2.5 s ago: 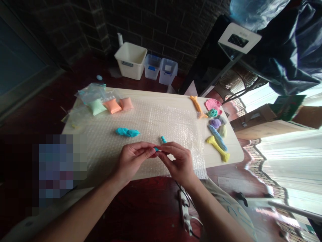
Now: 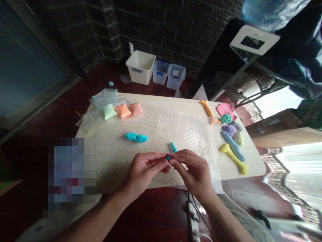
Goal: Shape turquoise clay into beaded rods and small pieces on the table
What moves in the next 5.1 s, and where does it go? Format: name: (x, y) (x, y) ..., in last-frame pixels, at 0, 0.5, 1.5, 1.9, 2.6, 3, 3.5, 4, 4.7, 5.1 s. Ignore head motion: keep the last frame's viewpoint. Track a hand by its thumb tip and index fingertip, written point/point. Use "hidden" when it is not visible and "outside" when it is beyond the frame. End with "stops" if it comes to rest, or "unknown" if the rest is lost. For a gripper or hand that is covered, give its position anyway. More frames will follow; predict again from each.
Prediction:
turquoise beaded clay rod: (174, 147) (174, 147) (188, 144) (180, 148) (176, 151) (175, 152) (159, 138) (173, 153) (174, 156) (175, 158)
left hand: (171, 161)/(172, 157) (167, 156)/(167, 154) (167, 155)/(166, 153) (168, 159)/(170, 155) (168, 159)/(172, 158) (168, 161)/(172, 159) (160, 149)/(160, 146) (172, 163)/(171, 162) (173, 165)/(173, 163) (173, 166)/(170, 164)
right hand: (171, 162)/(168, 158) (177, 157)/(175, 150) (182, 151)/(183, 151) (175, 157)/(174, 152) (172, 160)/(171, 157) (171, 161)/(171, 160) (176, 151)/(173, 141) (183, 147)/(176, 137) (178, 156)/(177, 145) (177, 163)/(175, 143)

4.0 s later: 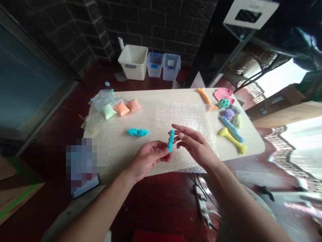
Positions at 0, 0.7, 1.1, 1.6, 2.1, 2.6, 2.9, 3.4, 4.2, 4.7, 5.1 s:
turquoise beaded clay rod: (171, 141) (173, 143) (173, 145) stops
right hand: (179, 134)/(173, 126) (175, 143)/(173, 134) (175, 149)/(172, 132) (175, 150)/(173, 134) (175, 152)/(173, 135) (175, 152)/(173, 135) (177, 149)/(174, 134) (175, 151)/(172, 135) (175, 152)/(172, 136) (180, 148)/(178, 133) (179, 148)/(177, 134)

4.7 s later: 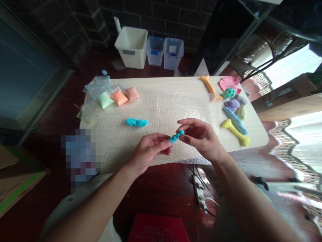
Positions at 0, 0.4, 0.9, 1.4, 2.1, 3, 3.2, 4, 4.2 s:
turquoise beaded clay rod: (177, 136) (176, 137) (176, 137) (176, 137) (176, 135) (190, 123) (190, 126) (189, 128) (184, 131)
elongated turquoise clay lump: (136, 122) (136, 122) (136, 122) (136, 122) (136, 122) (136, 122) (136, 122) (168, 144) (171, 146)
right hand: (181, 139)/(179, 123) (180, 139)/(178, 124) (181, 138)/(180, 125) (181, 135)/(179, 132) (181, 136)/(179, 124) (188, 131)/(188, 129) (192, 133)/(193, 130) (194, 136)/(191, 130) (180, 151)/(177, 139)

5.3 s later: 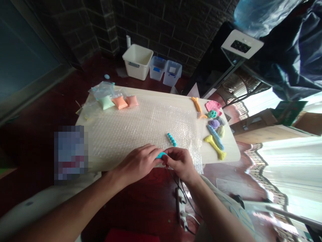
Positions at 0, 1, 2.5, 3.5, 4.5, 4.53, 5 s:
left hand: (160, 159)/(164, 155) (164, 160)/(163, 158) (164, 164)/(161, 155) (161, 161)/(162, 161) stops
right hand: (161, 157)/(162, 156) (167, 163)/(166, 157) (164, 160)/(162, 153) (162, 162)/(162, 158) (164, 164)/(164, 157) stops

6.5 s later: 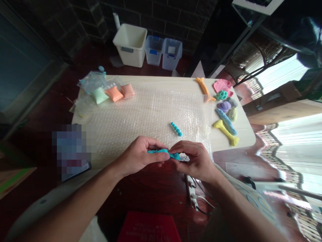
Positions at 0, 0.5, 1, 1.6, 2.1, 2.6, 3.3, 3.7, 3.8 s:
elongated turquoise clay lump: (160, 153) (161, 152) (160, 152) (159, 147) (158, 150) (158, 146) (158, 146) (145, 126) (139, 121)
small turquoise clay piece: hidden hidden hidden hidden (177, 154) (173, 146) (187, 145) (179, 147) (176, 145)
left hand: (171, 157)/(170, 153) (173, 159)/(171, 151) (169, 156)/(169, 150) (171, 154)/(168, 145) (171, 157)/(168, 148) (167, 152)/(168, 145) (165, 150)/(167, 145) (150, 128)/(151, 123) (145, 125)/(148, 119)
right hand: (171, 160)/(168, 156) (172, 156)/(172, 155) (169, 154)/(169, 150) (171, 152)/(169, 143) (172, 155)/(168, 153) (171, 150)/(169, 145) (183, 137)/(183, 138) (178, 137)/(173, 138) (176, 139)/(172, 141)

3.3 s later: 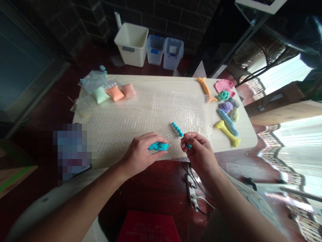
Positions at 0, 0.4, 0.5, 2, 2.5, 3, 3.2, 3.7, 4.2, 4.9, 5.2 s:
elongated turquoise clay lump: (158, 147) (145, 126) (140, 121) stops
small turquoise clay piece: (188, 146) (180, 147) (177, 146) (163, 142) (160, 138) (162, 142) (163, 139) (164, 143) (164, 144) (164, 145) (165, 148)
left hand: (166, 150)/(168, 145) (151, 128)/(152, 123) (145, 125)/(148, 119) (163, 147)/(163, 142) (158, 142)/(159, 136) (162, 145)/(161, 141) (162, 142)/(161, 137) (165, 144)/(167, 142) (164, 144)/(165, 140) (164, 144)/(166, 142) (164, 145)/(165, 145)
right hand: (184, 137)/(184, 138) (178, 137)/(174, 139) (177, 139)/(173, 142) (165, 146)/(166, 140) (168, 144)/(169, 134) (166, 145)/(160, 137) (166, 145)/(163, 135) (163, 149)/(164, 143) (163, 149)/(160, 139) (162, 152)/(160, 139) (161, 154)/(160, 148)

